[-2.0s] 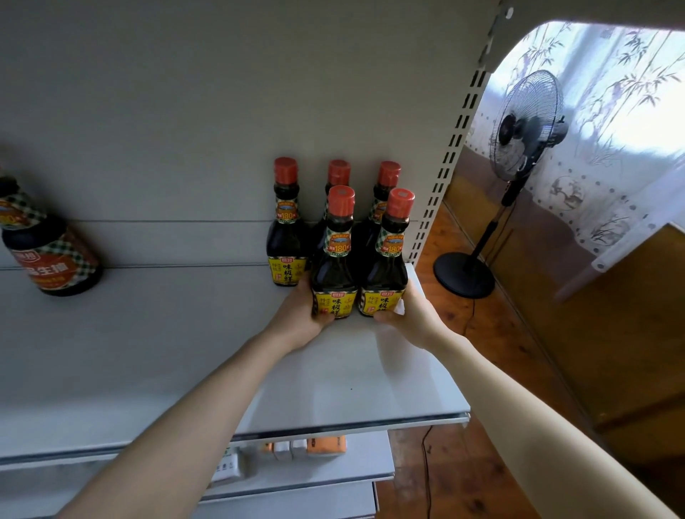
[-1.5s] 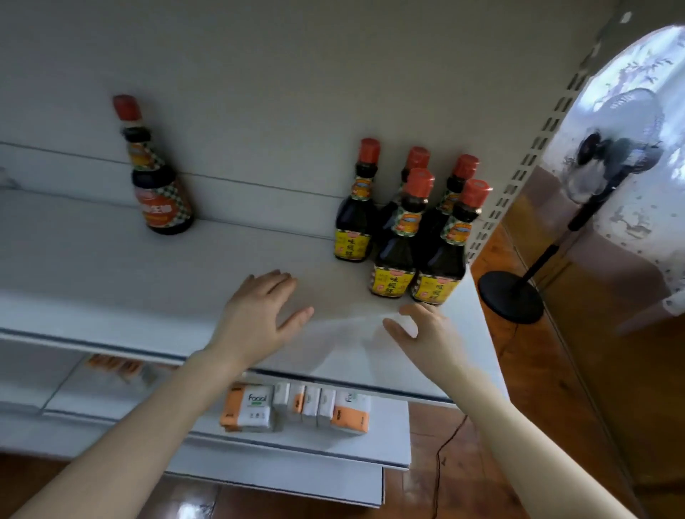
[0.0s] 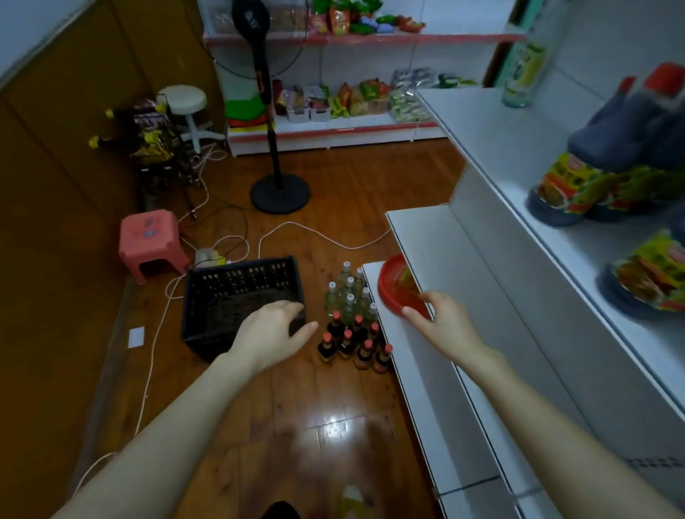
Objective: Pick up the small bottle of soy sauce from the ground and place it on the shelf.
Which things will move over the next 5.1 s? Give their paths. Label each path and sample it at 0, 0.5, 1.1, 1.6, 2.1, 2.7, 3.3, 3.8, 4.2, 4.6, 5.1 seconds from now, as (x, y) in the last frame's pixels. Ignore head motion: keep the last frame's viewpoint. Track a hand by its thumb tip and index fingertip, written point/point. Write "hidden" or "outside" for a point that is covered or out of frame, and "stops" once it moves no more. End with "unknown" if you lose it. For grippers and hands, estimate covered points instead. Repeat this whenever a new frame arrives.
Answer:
small yellow-label soy sauce bottle: (326, 348) (326, 348) (326, 348) (327, 346) (316, 347) (313, 339) (314, 286) (323, 270) outside hidden hidden
small yellow-label soy sauce bottle with white sticker: (347, 344) (347, 344) (347, 344) (347, 342) (341, 346) (340, 354) (354, 323) (386, 362) hidden hidden hidden
left hand: (316, 320)/(302, 302) (296, 298)/(292, 288) (314, 358)/(311, 340) (326, 361)/(329, 338) (318, 362)/(320, 339) (318, 349)/(318, 331) (323, 307)/(324, 280) (333, 305)/(353, 255) unknown
right hand: (403, 306)/(417, 299) (356, 309)/(372, 307) (338, 363)/(355, 353) (337, 352)/(350, 337) (334, 347)/(344, 339) (336, 351)/(344, 346) (352, 316)/(362, 312) (383, 340)/(417, 338) unknown

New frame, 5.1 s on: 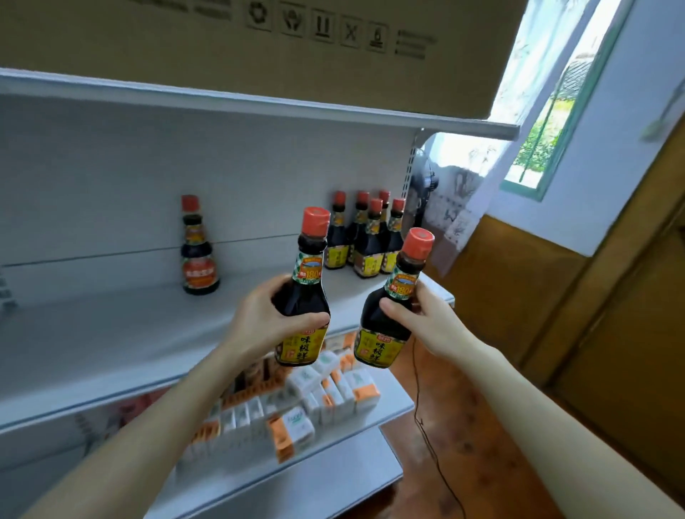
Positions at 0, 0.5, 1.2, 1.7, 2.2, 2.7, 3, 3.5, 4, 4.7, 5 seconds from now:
small yellow-label soy sauce bottle: (303, 302) (350, 252) (345, 252) stops
small yellow-label soy sauce bottle with white sticker: (390, 310) (408, 254) (401, 244) (404, 244) (407, 252) stops
left hand: (334, 321)/(314, 290) (371, 257)/(355, 245) (362, 257)/(346, 245) (368, 249)/(347, 247) (366, 255)/(339, 246) (359, 257)/(337, 243) (365, 253)/(337, 241) (360, 255)/(339, 239) (359, 254)/(338, 239) (357, 259)/(331, 249) (337, 293)/(307, 290)
right hand: (379, 298)/(385, 286) (398, 248)/(400, 240) (395, 243)/(391, 233) (397, 244)/(395, 231) (402, 251)/(396, 238) (406, 249)/(400, 240) (407, 249)/(404, 239) (406, 249)/(404, 239) (405, 249)/(405, 240) (411, 250)/(414, 239) (407, 263)/(412, 257)

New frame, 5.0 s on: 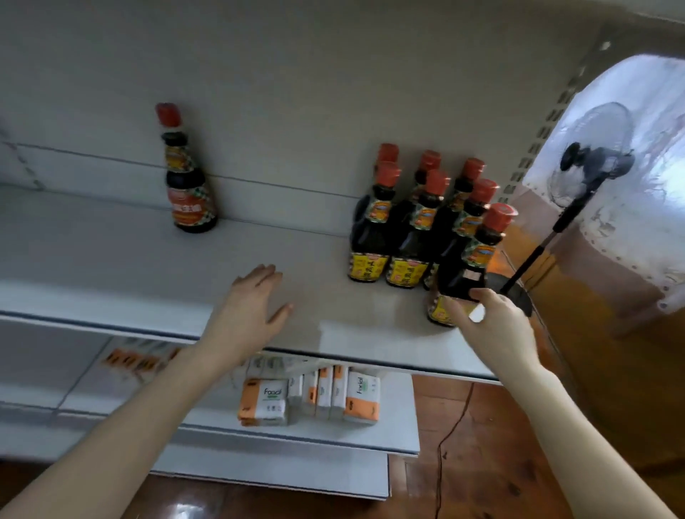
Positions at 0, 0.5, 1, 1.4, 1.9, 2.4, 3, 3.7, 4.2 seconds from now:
left hand: (297, 303)/(276, 278) (150, 327)/(141, 291) (339, 278)/(322, 240) (385, 262)/(371, 221) (349, 273)/(335, 240) (28, 375)/(28, 366) outside outside outside
right hand: (447, 298)/(469, 288) (454, 292)/(482, 302) (442, 298)/(489, 272) (446, 298)/(474, 266) (448, 313)/(477, 307) (174, 325)/(216, 293) outside outside outside

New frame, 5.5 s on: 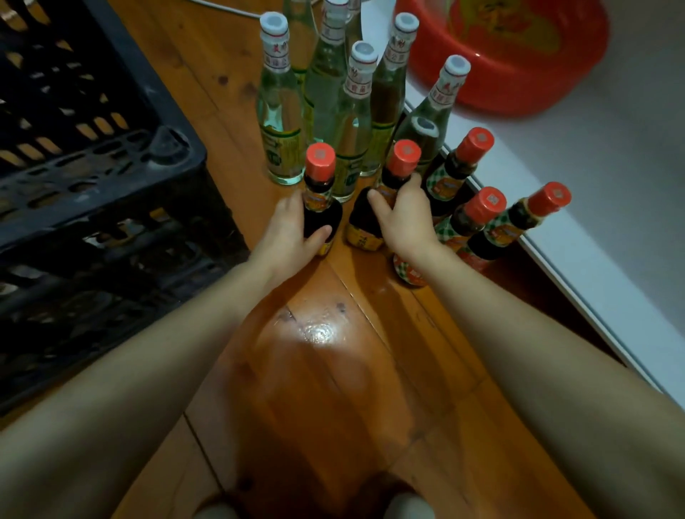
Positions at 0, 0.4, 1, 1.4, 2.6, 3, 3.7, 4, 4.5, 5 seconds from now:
small yellow-label soy sauce bottle: (319, 207) (301, 251) (303, 254) (323, 189) hidden hidden hidden hidden hidden hidden
small yellow-label soy sauce bottle: (378, 203) (362, 244) (361, 246) (443, 247) hidden hidden hidden hidden hidden hidden
left hand: (328, 227)/(313, 195) (319, 283)/(287, 234) (318, 295)/(300, 235) (365, 279)/(306, 182) unknown
right hand: (375, 185)/(397, 172) (344, 251)/(367, 216) (339, 270)/(358, 228) (410, 275)/(438, 219) unknown

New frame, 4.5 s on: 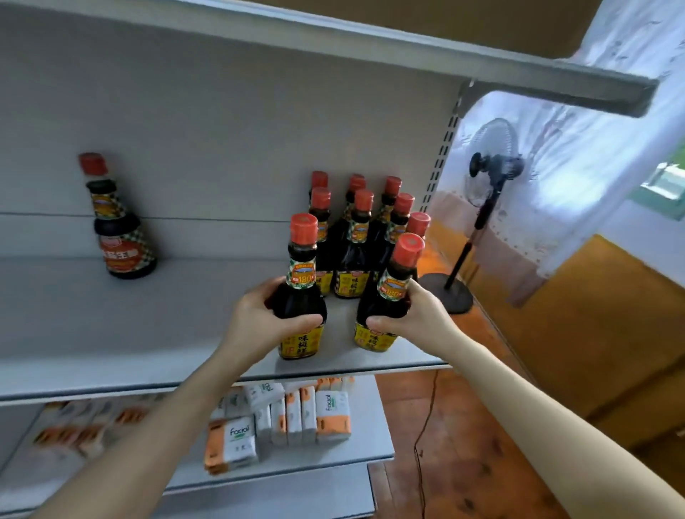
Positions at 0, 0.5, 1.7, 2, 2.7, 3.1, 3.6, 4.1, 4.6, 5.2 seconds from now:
small yellow-label soy sauce bottle with white sticker: (414, 231) (414, 231) (414, 231) (414, 231) (407, 277) (406, 275) stops
small yellow-label soy sauce bottle: (300, 300) (305, 294) (318, 276) stops
small yellow-label soy sauce bottle: (386, 301) (361, 297) (361, 277) stops
left hand: (317, 320)/(304, 289) (328, 315)/(305, 283) (332, 294)/(314, 259) (333, 293)/(312, 258) (335, 305)/(301, 265) (335, 305)/(299, 264) (331, 316)/(294, 272) (331, 317)/(304, 272) (329, 317)/(298, 274) (300, 363)/(265, 337)
right hand: (365, 317)/(378, 285) (345, 312)/(351, 281) (357, 295)/(377, 277) (359, 298)/(381, 278) (398, 309)/(412, 285) (392, 307)/(407, 282) (388, 314)/(400, 293) (387, 315)/(398, 291) (386, 317)/(395, 290) (385, 352)/(389, 331)

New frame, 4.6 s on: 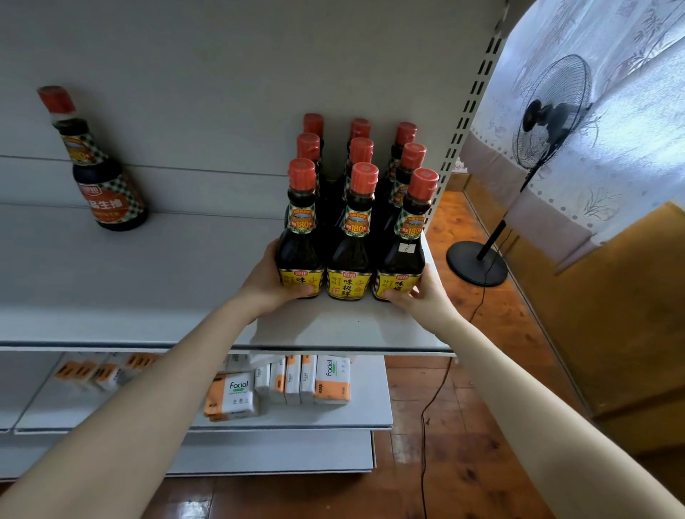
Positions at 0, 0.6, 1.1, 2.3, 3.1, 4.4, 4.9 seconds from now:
left hand: (315, 287)/(286, 236) (261, 340)/(237, 305) outside outside outside outside outside
right hand: (382, 292)/(398, 261) (371, 333)/(382, 308) outside outside outside outside outside

